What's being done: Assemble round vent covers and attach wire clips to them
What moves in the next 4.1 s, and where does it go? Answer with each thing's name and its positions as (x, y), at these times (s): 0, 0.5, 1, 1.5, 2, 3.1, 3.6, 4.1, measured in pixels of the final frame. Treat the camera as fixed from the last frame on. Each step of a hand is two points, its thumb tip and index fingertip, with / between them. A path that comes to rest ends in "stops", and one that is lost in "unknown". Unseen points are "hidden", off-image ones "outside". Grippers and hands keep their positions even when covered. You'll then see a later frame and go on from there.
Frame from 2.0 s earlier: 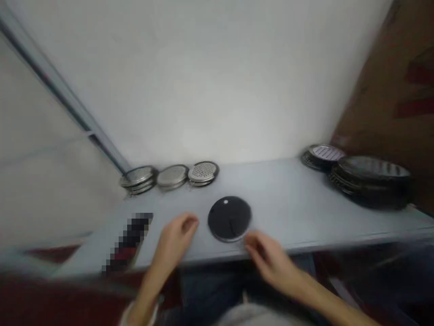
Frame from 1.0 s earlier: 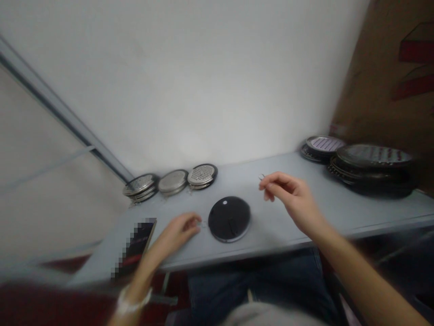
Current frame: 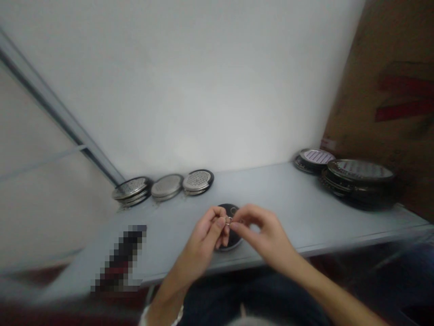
small wire hook: (233, 212) (232, 213) (231, 215) (233, 217) (233, 217) (235, 219) stops
left hand: (228, 216)/(227, 225) (237, 225)/(234, 232) (233, 228)/(235, 237) (232, 236)/(238, 241) (230, 238)/(237, 241) (232, 226)/(235, 227) (233, 225)/(237, 229) (236, 224)/(235, 231)
right hand: (231, 224)/(232, 228) (237, 223)/(235, 228) (236, 226)/(229, 230) (238, 228)/(232, 231) (238, 228)/(233, 232) (240, 224)/(236, 228) (239, 223)/(239, 234) (237, 225)/(241, 236)

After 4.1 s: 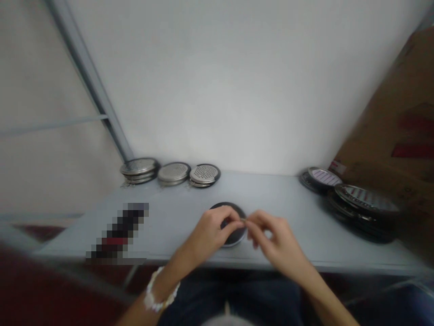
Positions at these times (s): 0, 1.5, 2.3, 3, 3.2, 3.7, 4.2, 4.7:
left hand: (243, 222)/(240, 229) (239, 226)/(242, 231) (244, 234)/(246, 236) (242, 237)/(243, 238) (240, 228)/(241, 231) (245, 226)/(245, 221) (241, 222)/(238, 216) (231, 216)/(236, 219)
right hand: (246, 223)/(247, 235) (248, 224)/(249, 232) (251, 222)/(251, 233) (249, 222)/(248, 234) (248, 225)/(247, 237) (244, 225)/(243, 232) (243, 225)/(243, 229) (245, 236)/(250, 236)

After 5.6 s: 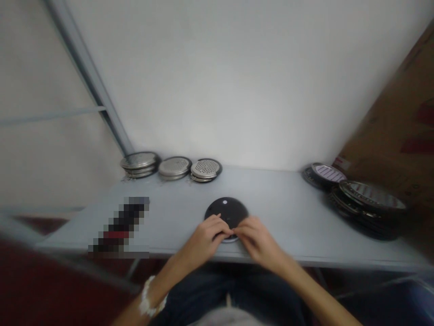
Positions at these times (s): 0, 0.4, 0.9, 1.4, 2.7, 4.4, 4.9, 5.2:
round vent cover with black back and silver perforated face: (227, 219) (227, 219) (227, 220) (225, 217) (225, 205) (176, 162) stops
silver perforated round lid: (372, 195) (372, 195) (372, 195) (372, 195) (372, 195) (372, 195) (388, 193) (396, 196)
left hand: (229, 232)/(234, 237) (228, 234)/(230, 239) (228, 235)/(230, 241) (232, 231)/(238, 227) (227, 209)/(232, 201) unknown
right hand: (240, 234)/(232, 235) (240, 237)/(230, 237) (241, 240)/(231, 241) (244, 235)/(232, 234) (252, 223)/(234, 217) (375, 211)/(385, 206) (378, 211)/(382, 210) (392, 211)/(390, 212)

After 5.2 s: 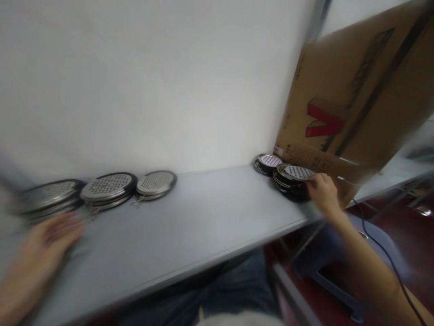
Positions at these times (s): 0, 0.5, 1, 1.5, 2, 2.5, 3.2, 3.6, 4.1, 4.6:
silver perforated round lid: (297, 173) (221, 207) (184, 233) (184, 237) (180, 233) (194, 232) stops
thin grey perforated disc: (298, 172) (224, 205) (190, 232) (192, 244) (209, 223) (222, 213) (223, 207) stops
small wire snap clip: hidden hidden hidden hidden hidden hidden (179, 223) (163, 235) (157, 243) (157, 243)
right hand: (308, 182)/(307, 182) (243, 213)/(240, 215) (211, 246)/(203, 233) (207, 262)/(206, 237) (213, 230)/(219, 215) (225, 217)/(224, 210) (214, 231)/(213, 230) (215, 231)/(214, 231) (214, 232)/(211, 225) (273, 190)/(274, 184)

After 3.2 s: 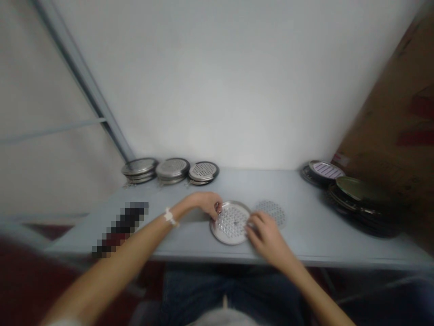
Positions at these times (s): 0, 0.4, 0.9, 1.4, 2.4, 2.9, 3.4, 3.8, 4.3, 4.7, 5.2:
silver perforated round lid: (231, 222) (232, 222) (233, 221) (231, 220) (221, 209) (217, 197) (217, 197) (217, 197) (217, 197) (217, 197) (223, 191)
pale gold round metal tray: (363, 192) (363, 192) (363, 192) (363, 192) (324, 180) (247, 249) (230, 246) (234, 235) (225, 228) stops
black round plastic backing: hidden hidden hidden hidden (322, 189) (254, 246) (261, 236) (263, 221) (266, 212) stops
small wire snap clip: (218, 209) (204, 215) (199, 219) stops
left hand: (215, 221)/(217, 215) (208, 210)/(205, 216) (193, 213)/(194, 212) (217, 234)/(215, 234) (218, 228)/(220, 230) (232, 264)/(230, 251) (219, 269)/(205, 252) (223, 267)/(214, 245) (220, 254)/(207, 244) (221, 255)/(210, 244) (220, 254)/(210, 242)
right hand: (248, 228)/(247, 226) (248, 228)/(247, 227) (248, 228)/(245, 221) (327, 204)/(328, 197) (328, 205)/(327, 198) (265, 280)/(255, 271) (272, 263)/(269, 240) (270, 242)/(270, 225) (273, 231)/(277, 225) (277, 230)/(276, 220) (238, 202)/(233, 199)

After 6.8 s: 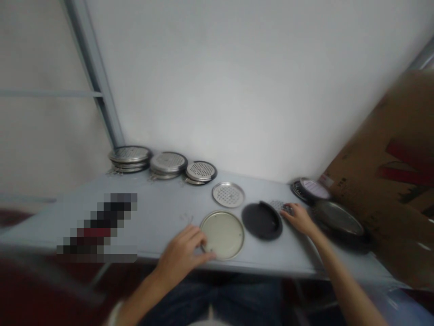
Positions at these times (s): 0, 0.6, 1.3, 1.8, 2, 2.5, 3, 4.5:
thin grey perforated disc: (280, 209) (290, 203) (226, 235) (225, 235) (225, 235) (226, 236) (224, 234) (223, 238)
left hand: (214, 256)/(204, 250) (216, 265)/(204, 250) (209, 257)/(208, 245) (210, 259)/(209, 246) (210, 259)/(209, 246) (211, 259)/(208, 247) (218, 258)/(215, 254) (222, 244)/(227, 219)
right hand: (282, 211)/(284, 207) (292, 204)/(297, 199) (230, 235)/(232, 223) (230, 237)/(231, 228) (229, 237)/(229, 227) (245, 222)/(240, 222) (245, 247)/(242, 236) (239, 253)/(235, 242)

